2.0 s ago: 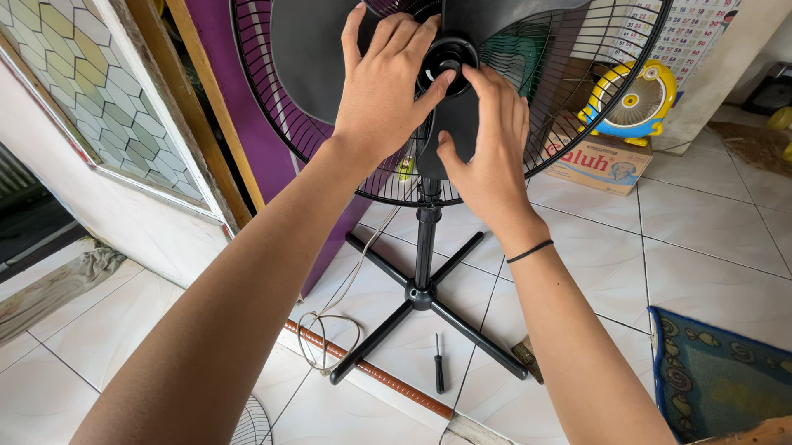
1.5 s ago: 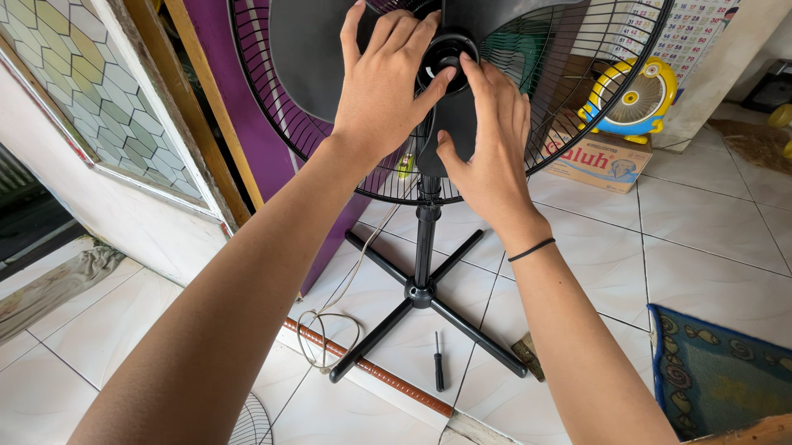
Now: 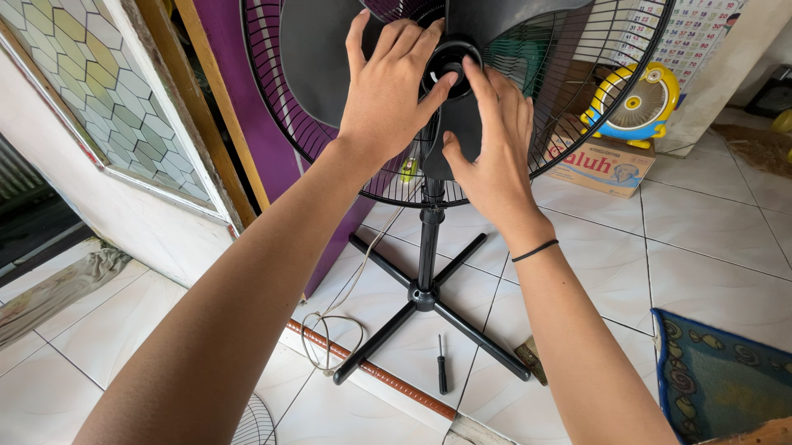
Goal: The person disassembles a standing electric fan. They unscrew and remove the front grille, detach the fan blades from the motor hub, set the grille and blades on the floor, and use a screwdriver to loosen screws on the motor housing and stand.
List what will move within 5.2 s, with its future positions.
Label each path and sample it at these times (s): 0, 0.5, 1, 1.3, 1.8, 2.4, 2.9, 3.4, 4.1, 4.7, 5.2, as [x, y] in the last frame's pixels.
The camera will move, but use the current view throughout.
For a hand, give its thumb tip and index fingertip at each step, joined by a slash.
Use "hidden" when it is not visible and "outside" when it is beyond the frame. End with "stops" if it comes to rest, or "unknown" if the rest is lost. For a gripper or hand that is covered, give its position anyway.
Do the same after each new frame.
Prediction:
black three-blade fan propeller: [450, 68] [450, 69] [456, 74] [453, 75] [455, 77] [456, 75] [437, 112] stops
small round black blade cap: [452, 72] [452, 72] [452, 72] [453, 79] [455, 82] [455, 81] [443, 107] [355, 201] [282, 288] [289, 296] [289, 296]
left hand: [452, 75]/[435, 21] [452, 77]/[435, 21] [452, 81]/[435, 25] [453, 86]/[434, 33] [450, 84]/[426, 42] [433, 81]/[423, 35] [397, 119]/[384, 60] [307, 219]/[292, 182] [264, 296]/[260, 268] [277, 313]/[277, 295] [281, 314]/[280, 298]
right hand: [450, 138]/[470, 65] [450, 134]/[466, 76] [458, 124]/[463, 72] [463, 100]/[459, 73] [464, 99]/[458, 71] [454, 99]/[466, 74] [445, 123]/[459, 99] [368, 210]/[372, 195] [297, 297]/[292, 280] [302, 302]/[302, 294] [303, 305]/[307, 303]

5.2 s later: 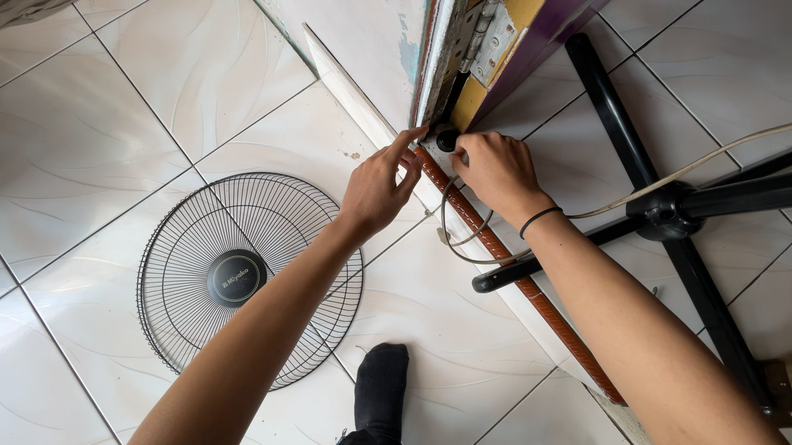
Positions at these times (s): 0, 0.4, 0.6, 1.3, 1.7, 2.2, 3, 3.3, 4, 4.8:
left hand: [421, 162]/[424, 131] [421, 161]/[425, 130] [431, 159]/[433, 124] outside unknown
right hand: [452, 155]/[457, 152] [452, 168]/[452, 146] [455, 173]/[458, 151] [774, 255]/[787, 225] unknown

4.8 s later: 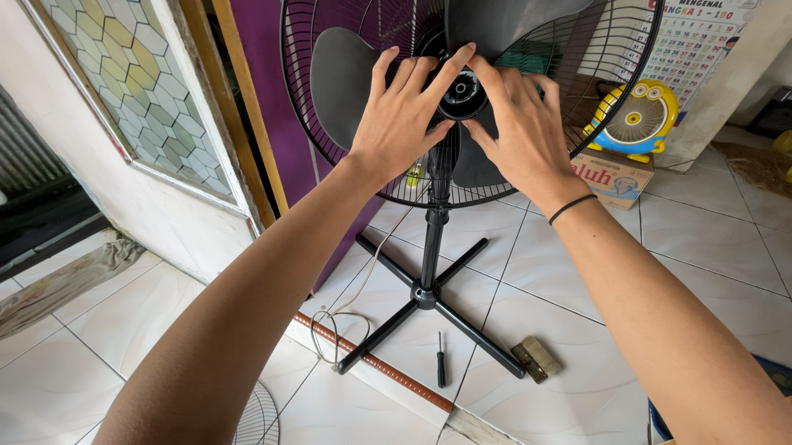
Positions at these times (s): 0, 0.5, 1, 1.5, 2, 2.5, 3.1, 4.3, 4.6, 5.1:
black three-blade fan propeller: [460, 89] [459, 107] [369, 174] [252, 264] [216, 371] [214, 442] outside outside stops
left hand: [450, 122]/[469, 47] [446, 142]/[466, 69] [350, 204]/[353, 148] [223, 300]/[200, 252] [184, 406]/[160, 366] outside/[160, 443] outside [227, 361]/[213, 318] [279, 313]/[271, 267] [377, 234]/[373, 186]
right hand: [468, 123]/[474, 57] [465, 145]/[472, 81] [366, 213]/[352, 156] [234, 302]/[203, 260] [189, 401]/[165, 361] outside/[166, 424] outside/[187, 433] [257, 374]/[253, 350] [297, 333]/[301, 313] [406, 259]/[410, 239]

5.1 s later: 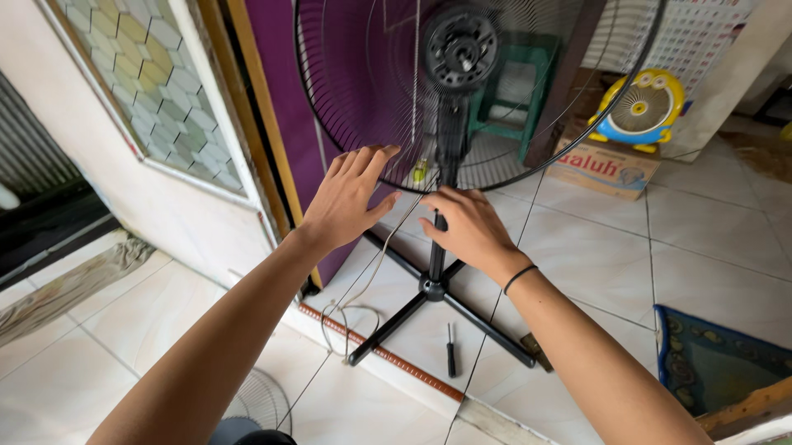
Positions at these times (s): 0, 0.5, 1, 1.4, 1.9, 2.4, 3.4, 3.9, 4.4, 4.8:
left hand: [397, 196]/[393, 148] [431, 108]/[432, 31] [431, 114]/[444, 41] [432, 116]/[445, 43] [429, 117]/[446, 48] [429, 115]/[447, 51] unknown
right hand: [424, 223]/[427, 205] [487, 119]/[506, 89] [479, 105]/[501, 64] [457, 92]/[486, 40] [454, 81]/[478, 43] [454, 77]/[474, 46] [457, 79]/[467, 49] [455, 86]/[469, 55] [467, 79]/[461, 56] [472, 79]/[471, 30]

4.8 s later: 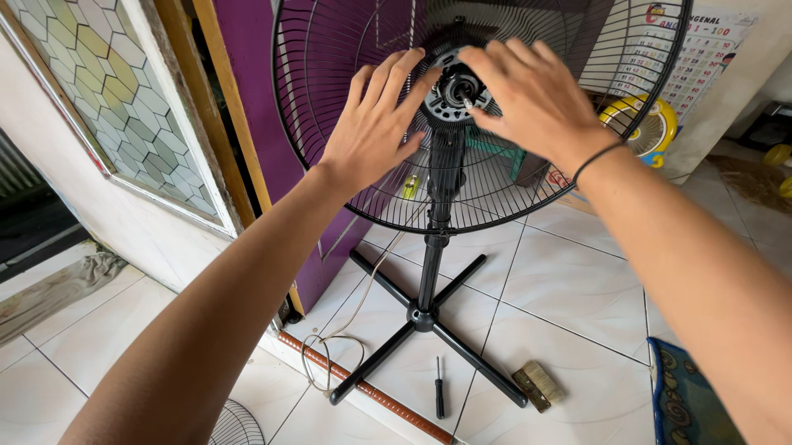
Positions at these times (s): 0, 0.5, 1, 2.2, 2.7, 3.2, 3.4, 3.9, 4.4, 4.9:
left hand: [420, 134]/[434, 67] [444, 95]/[474, 70] [442, 113]/[468, 67] [440, 84]/[460, 69] [450, 112]/[462, 56] [439, 156]/[409, 81] [436, 155]/[394, 88] [441, 162]/[405, 92] [443, 160]/[409, 91] [445, 161]/[413, 95]
right hand: [467, 108]/[468, 55] [461, 137]/[484, 91] [461, 140]/[483, 94] [461, 144]/[485, 89] [459, 141]/[488, 89] [442, 93]/[478, 48] [436, 83]/[465, 61] [466, 93]/[458, 76] [439, 102]/[480, 58] [446, 95]/[457, 68]

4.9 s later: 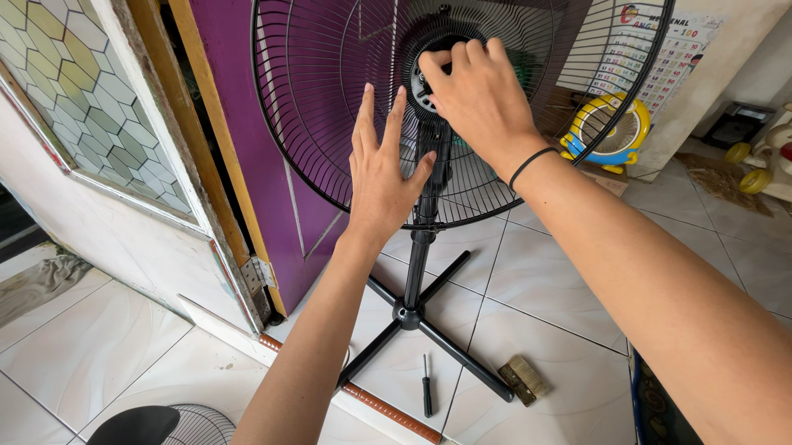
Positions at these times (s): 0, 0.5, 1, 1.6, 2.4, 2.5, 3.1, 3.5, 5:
left hand: [434, 158]/[402, 89] [435, 157]/[400, 90] [431, 154]/[401, 93] [416, 87]/[466, 43] [429, 104]/[467, 41] [421, 89]/[467, 42] [449, 105]/[448, 39] [419, 85]/[473, 55] [410, 81]/[476, 56]
right hand: [434, 90]/[446, 63] [434, 107]/[474, 40] [451, 81]/[447, 65] [472, 117]/[481, 57] [475, 124]/[477, 61] [472, 121]/[482, 73] [471, 128]/[482, 110] [471, 128]/[480, 112] [467, 138]/[476, 120]

